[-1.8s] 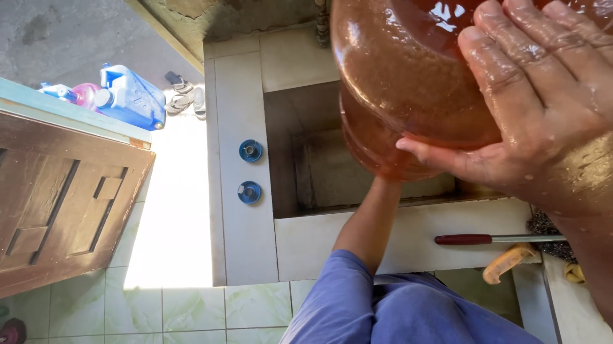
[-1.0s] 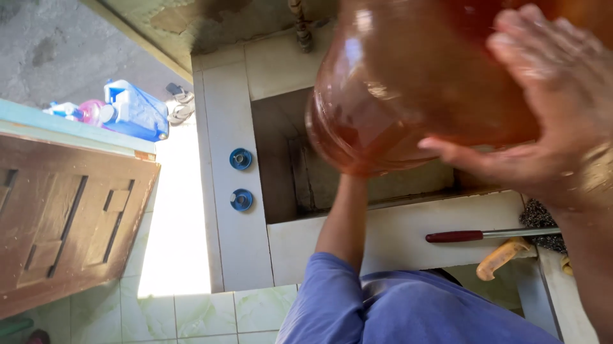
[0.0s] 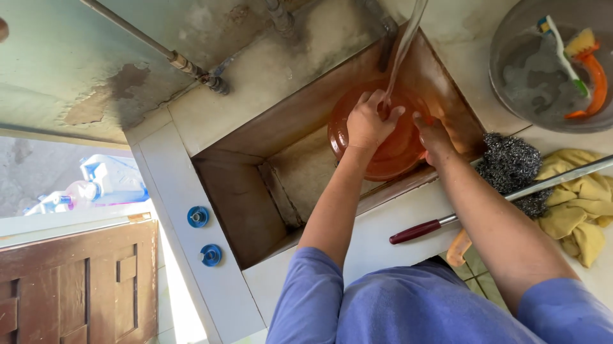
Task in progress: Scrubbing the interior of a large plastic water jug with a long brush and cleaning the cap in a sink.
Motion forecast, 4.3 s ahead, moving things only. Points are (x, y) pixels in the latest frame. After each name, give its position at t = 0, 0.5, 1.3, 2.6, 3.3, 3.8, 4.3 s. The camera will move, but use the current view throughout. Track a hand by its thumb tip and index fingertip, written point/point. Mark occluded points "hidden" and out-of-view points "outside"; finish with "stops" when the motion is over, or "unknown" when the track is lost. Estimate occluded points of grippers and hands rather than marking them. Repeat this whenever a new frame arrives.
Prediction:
large orange translucent plastic water jug: (381, 132) (381, 129) (383, 130) (382, 129) (382, 128) (366, 139) (262, 154)
left hand: (400, 110)/(388, 102) (401, 104)/(388, 104) (399, 105)/(390, 106) (399, 105)/(391, 106) (398, 105)/(391, 105) (353, 125)/(345, 123) (108, 249)/(102, 256)
right hand: (416, 112)/(416, 114) (417, 110)/(424, 112) (417, 109)/(424, 110) (419, 109)/(424, 111) (419, 109)/(425, 113) (412, 112)/(410, 110) (375, 85)/(374, 91)

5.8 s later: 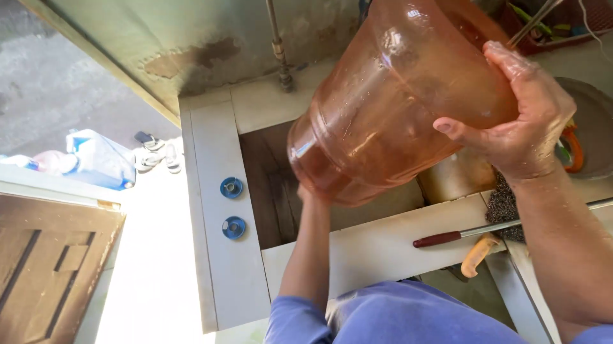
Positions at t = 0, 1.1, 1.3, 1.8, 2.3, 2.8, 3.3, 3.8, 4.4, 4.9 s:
large orange translucent plastic water jug: (397, 100) (390, 108) (407, 113) (382, 139) (413, 152) (413, 161) stops
left hand: (286, 164)/(293, 159) (317, 154)/(328, 145) (314, 154)/(326, 143) (354, 119)/(344, 113) (440, 137)/(422, 122) (444, 153)/(433, 136) (442, 152)/(432, 140) stops
right hand: (435, 121)/(492, 57) (392, 151)/(425, 77) (434, 159)/(477, 84) (438, 134)/(430, 135) (446, 139)/(450, 138) (436, 149)/(438, 141) stops

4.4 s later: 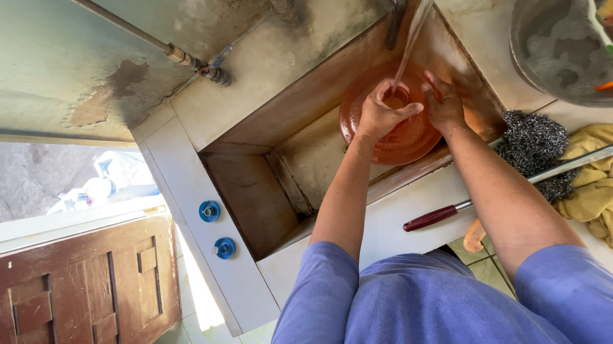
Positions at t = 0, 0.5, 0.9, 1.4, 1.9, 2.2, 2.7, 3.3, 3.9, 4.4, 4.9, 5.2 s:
large orange translucent plastic water jug: (394, 116) (394, 115) (392, 115) (392, 115) (393, 114) (393, 113) (374, 136) (257, 173) (278, 150) (293, 165) (331, 116) (380, 96)
left hand: (421, 106)/(406, 93) (421, 106)/(407, 92) (422, 106)/(406, 92) (422, 106)/(407, 92) (422, 106)/(407, 91) (422, 105)/(406, 91) (372, 133)/(358, 122) (90, 301)/(86, 293) (109, 241)/(107, 241) (108, 253)/(123, 248) (239, 176)/(252, 170) (306, 150)/(305, 148)
right hand: (424, 86)/(427, 72) (424, 85)/(426, 71) (425, 85)/(426, 71) (424, 85)/(427, 71) (425, 84)/(427, 70) (424, 83)/(427, 69) (428, 91)/(426, 80) (409, 121)/(391, 89) (408, 98)/(400, 100) (420, 110)/(416, 107) (388, 155)/(415, 106) (366, 166)/(394, 103)

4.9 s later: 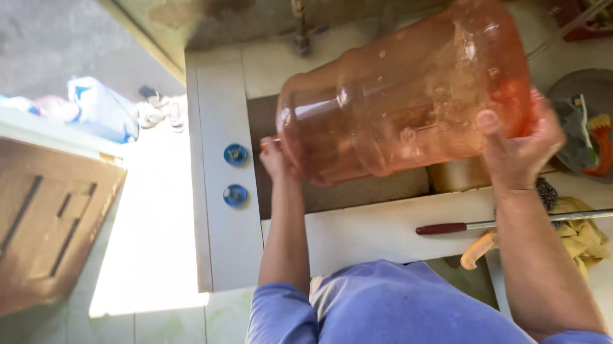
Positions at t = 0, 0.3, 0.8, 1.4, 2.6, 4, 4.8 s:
large orange translucent plastic water jug: (402, 100) (435, 107) (428, 118) (430, 130) (365, 158) (384, 136) (387, 136)
left hand: (265, 136)/(278, 137) (320, 147)/(318, 146) (350, 130)/(363, 139) (346, 134)/(358, 143) (345, 138)/(333, 125) (327, 127)/(327, 116) (326, 131)/(333, 125)
right hand: (485, 114)/(501, 96) (473, 112)/(503, 79) (460, 128)/(466, 115) (476, 143)/(499, 142) unknown

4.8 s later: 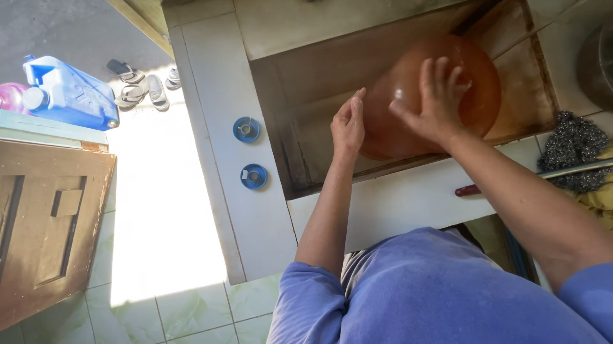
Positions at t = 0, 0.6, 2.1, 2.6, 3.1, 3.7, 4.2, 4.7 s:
large orange translucent plastic water jug: (431, 97) (420, 89) (419, 106) (417, 102) (420, 106) (426, 102) (446, 95) (421, 101)
left hand: (358, 97)/(363, 90) (393, 99)/(385, 81) (391, 86)/(386, 63) (400, 84)/(394, 59) (382, 81)/(381, 62) (379, 86)/(380, 76) (392, 88)/(375, 76) (369, 89)/(354, 77)
right hand: (393, 120)/(416, 69) (400, 109)/(400, 75) (399, 133)/(417, 83) (393, 135)/(411, 80) (404, 152)/(412, 90) (404, 148)/(426, 84) (398, 125)/(426, 71) (394, 133)/(406, 80)

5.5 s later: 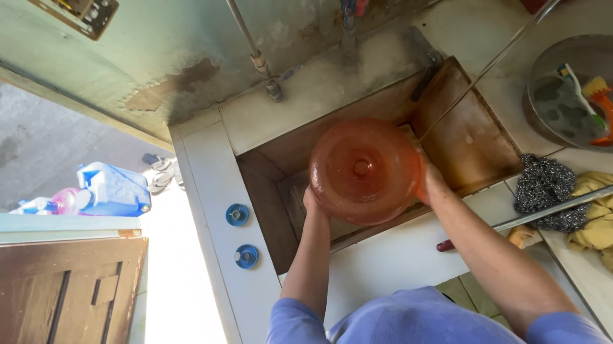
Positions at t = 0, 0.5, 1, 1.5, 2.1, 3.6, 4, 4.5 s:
large orange translucent plastic water jug: (366, 172) (339, 120) (357, 125) (353, 132) (347, 161) (363, 217) (447, 217) (416, 254)
left hand: (313, 178)/(321, 169) (283, 165)/(298, 151) (270, 171)/(292, 151) (269, 177)/(290, 157) (262, 212)/(277, 181) (267, 290)/(274, 228) (315, 298)/(318, 231) (268, 215)/(298, 172)
right hand: (419, 147)/(403, 151) (442, 134)/(410, 105) (461, 150)/(423, 113) (462, 148)/(435, 112) (459, 163)/(419, 129) (544, 256)/(512, 160) (598, 291)/(565, 184) (510, 199)/(477, 128)

